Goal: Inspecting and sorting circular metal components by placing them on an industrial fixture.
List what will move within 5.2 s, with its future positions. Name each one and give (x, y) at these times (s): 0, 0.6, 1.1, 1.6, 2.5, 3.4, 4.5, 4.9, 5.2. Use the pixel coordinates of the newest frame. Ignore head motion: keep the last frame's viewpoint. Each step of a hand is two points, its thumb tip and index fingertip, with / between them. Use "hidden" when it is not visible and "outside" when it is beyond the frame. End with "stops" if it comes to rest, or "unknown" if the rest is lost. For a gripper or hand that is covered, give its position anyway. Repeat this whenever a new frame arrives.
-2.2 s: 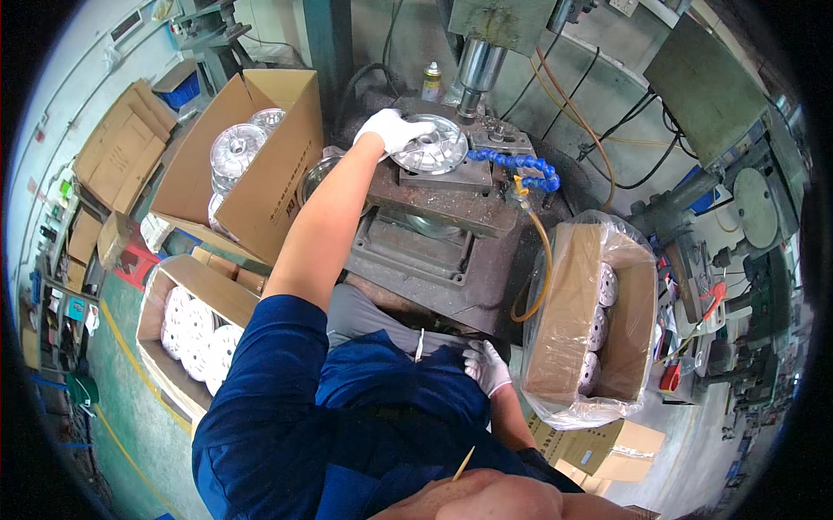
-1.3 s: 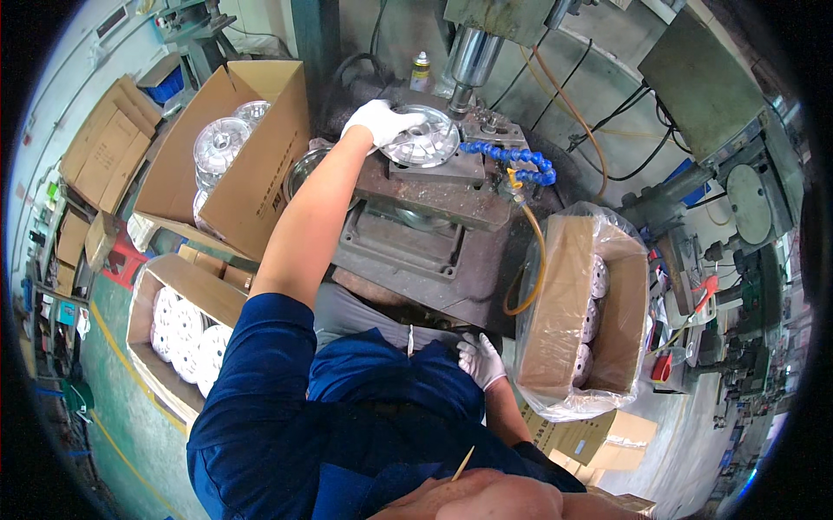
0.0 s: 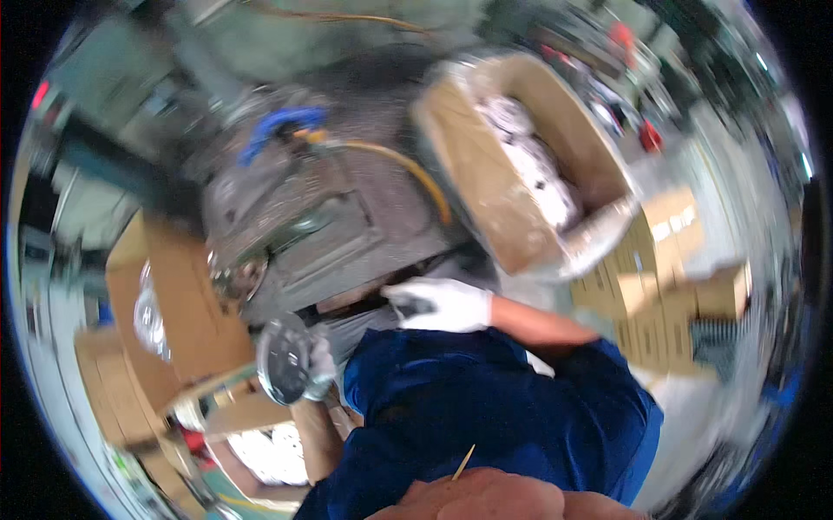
round silver metal disc: (282, 360) (574, 134) (541, 158) (534, 162) stops
round silver metal disc: hidden hidden hidden hidden (273, 441) (247, 430) (230, 216) (241, 177) (241, 178)
left hand: (289, 329)/(303, 332) (320, 302)/(345, 308) (276, 349)/(291, 348) (274, 376)/(281, 369) (269, 465)/(275, 463) (236, 444)/(230, 439) (217, 208)/(199, 215) (225, 167)/(209, 189) (225, 169)/(216, 198)
right hand: (412, 325)/(400, 293) (562, 132)/(564, 133) (544, 160)/(542, 167) (544, 157)/(545, 171) (537, 170)/(543, 180) (378, 351)/(346, 323) (377, 326)/(370, 316) (426, 309)/(427, 303) (422, 307)/(424, 296)

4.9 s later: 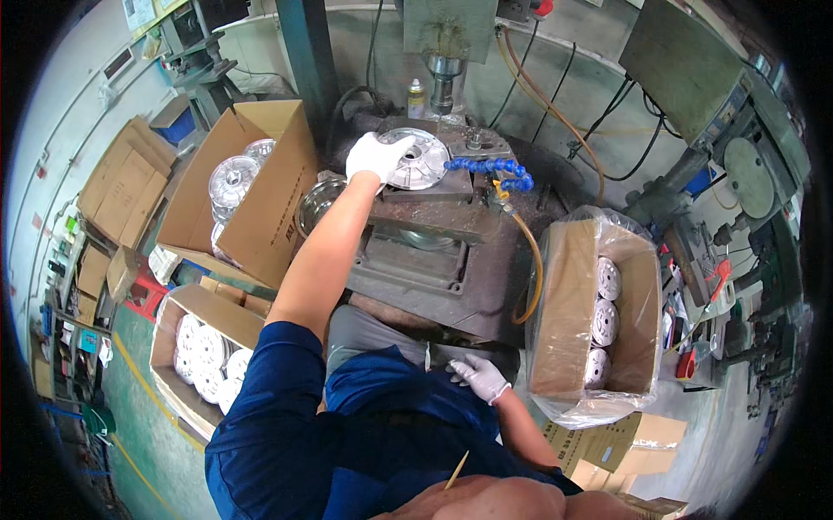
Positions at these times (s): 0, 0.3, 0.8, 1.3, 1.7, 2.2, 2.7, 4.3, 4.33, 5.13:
round silver metal disc: (413, 159) (414, 159) (409, 160) (411, 160) (410, 160) (411, 160) (411, 160) (390, 349) (417, 361) (597, 368)
left hand: (413, 142)/(379, 142) (413, 143)/(379, 153) (411, 146)/(384, 152) (409, 145)/(383, 146) (410, 146)/(386, 149) (409, 146)/(383, 149) (410, 146)/(385, 150) (376, 317)/(388, 329) (388, 325)/(396, 338) (335, 314)/(339, 325)
right hand: (452, 365)/(451, 361) (449, 362)/(453, 355) (450, 362)/(459, 355) (451, 362)/(451, 364) (481, 345)/(464, 349) (479, 346)/(462, 350) (480, 346)/(463, 350) (434, 368)/(442, 330) (430, 367)/(434, 329) (604, 358)/(604, 357)

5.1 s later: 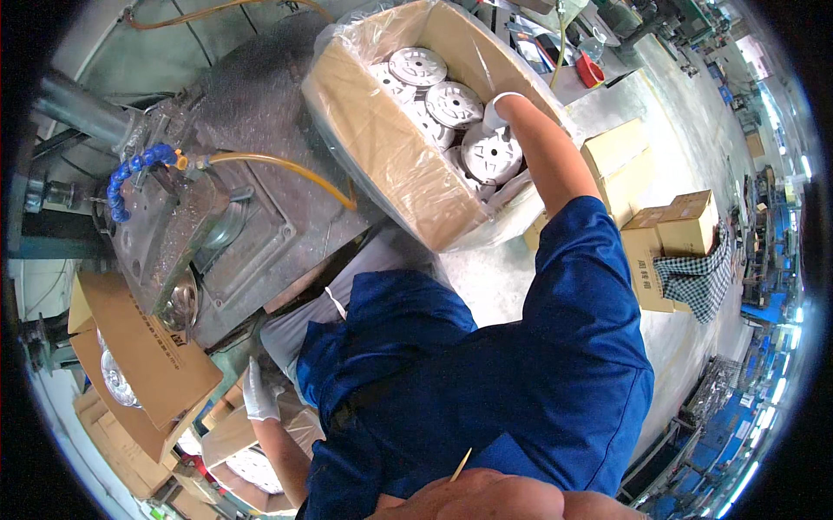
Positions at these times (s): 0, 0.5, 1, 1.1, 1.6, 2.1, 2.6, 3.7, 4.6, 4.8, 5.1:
round silver metal disc: hidden hidden hidden hidden (245, 480) (261, 455) (248, 473) (180, 339) (132, 227) stops
left hand: (250, 361)/(265, 358) (257, 357)/(263, 354) (266, 373)/(276, 373) (267, 373)/(277, 374) (248, 416)/(259, 408) (267, 475)/(267, 470) (256, 484)/(252, 481) (180, 307)/(159, 297) (130, 210)/(131, 227) (129, 209)/(122, 230) (131, 208)/(127, 224)
right hand: (492, 133)/(493, 131) (473, 161)/(463, 144) (466, 165)/(452, 147) (466, 169)/(448, 150) (475, 111)/(478, 108) (373, 263)/(377, 225) (359, 275)/(364, 235) (230, 306)/(222, 287) (359, 269)/(362, 268) (350, 269)/(350, 264) (362, 273)/(364, 271)

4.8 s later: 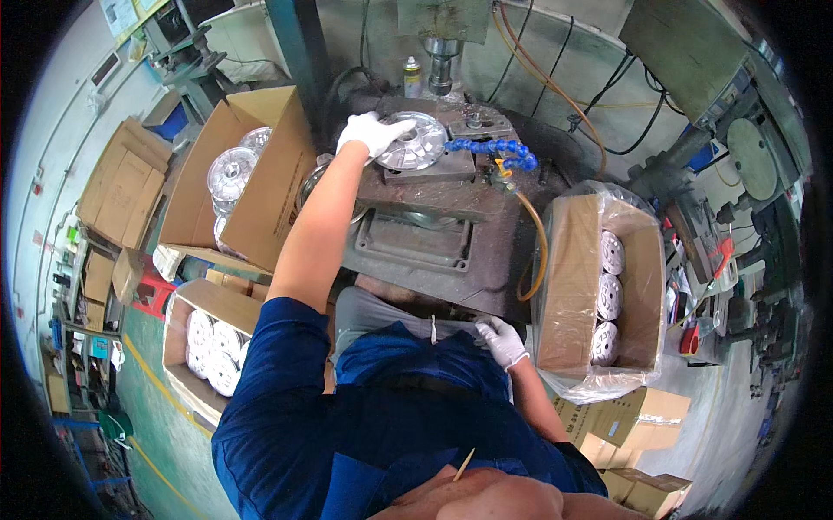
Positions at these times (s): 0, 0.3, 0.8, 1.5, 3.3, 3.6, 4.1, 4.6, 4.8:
round silver metal disc: (410, 140) (411, 140) (414, 140) hidden (385, 316) (558, 312) (601, 252) (609, 254) hidden
right hand: (478, 326)/(475, 324) (473, 335)/(470, 335) (490, 329)/(477, 331) (501, 322)/(484, 326) (455, 345)/(462, 297) (576, 323)/(578, 306) (601, 250)/(604, 255) (599, 250)/(603, 250) (615, 252)/(614, 255)

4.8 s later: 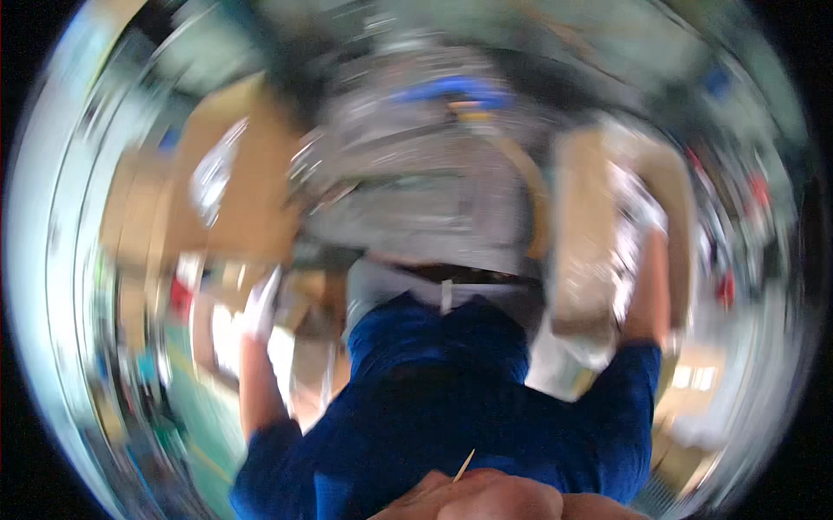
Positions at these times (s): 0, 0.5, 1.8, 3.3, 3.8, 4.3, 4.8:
round silver metal disc: hidden (233, 349) (199, 340) (364, 104) (374, 103) stops
left hand: (276, 278)/(284, 275) (230, 359)/(236, 353) (199, 356)/(196, 349) (353, 90)/(341, 91) (369, 87)/(353, 100) (371, 89)/(350, 107) (372, 91)/(346, 104)
right hand: (635, 191)/(634, 193) (627, 247)/(618, 233) (501, 284)/(501, 267) (475, 295)/(472, 291) (484, 300)/(483, 300) (487, 303)/(490, 301) (486, 305)/(492, 302)

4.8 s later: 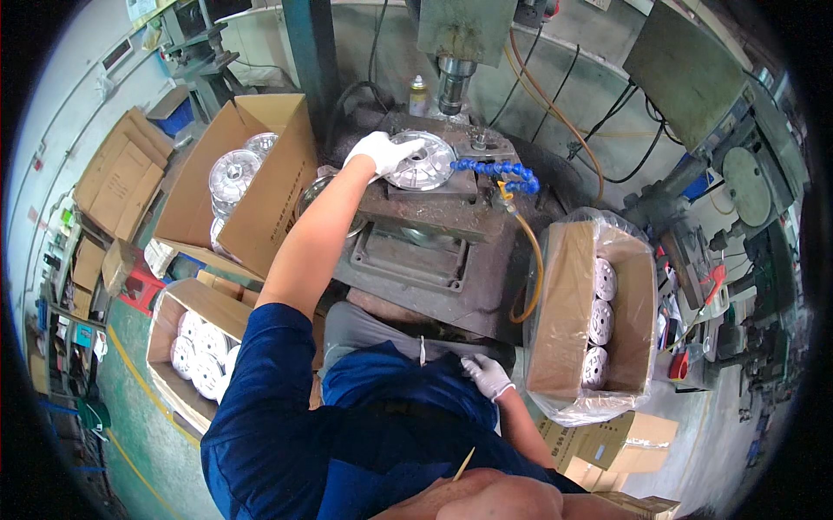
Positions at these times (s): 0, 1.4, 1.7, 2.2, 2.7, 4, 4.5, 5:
round silver metal disc: (419, 161) (418, 159) (418, 160) (417, 159) (416, 159) (294, 263) (410, 334) (625, 310)
left hand: (421, 146)/(387, 150) (417, 145)/(395, 145) (410, 147)/(394, 141) (413, 146)/(393, 143) (416, 145)/(391, 141) (319, 252)/(351, 254) (423, 317)/(453, 342) (391, 297)/(401, 318)
right hand: (464, 361)/(468, 360) (493, 343)/(474, 345) (494, 343)/(474, 346) (494, 344)/(475, 346) (495, 344)/(476, 345) (485, 342)/(471, 347) (461, 346)/(481, 306) (641, 318)/(639, 317)

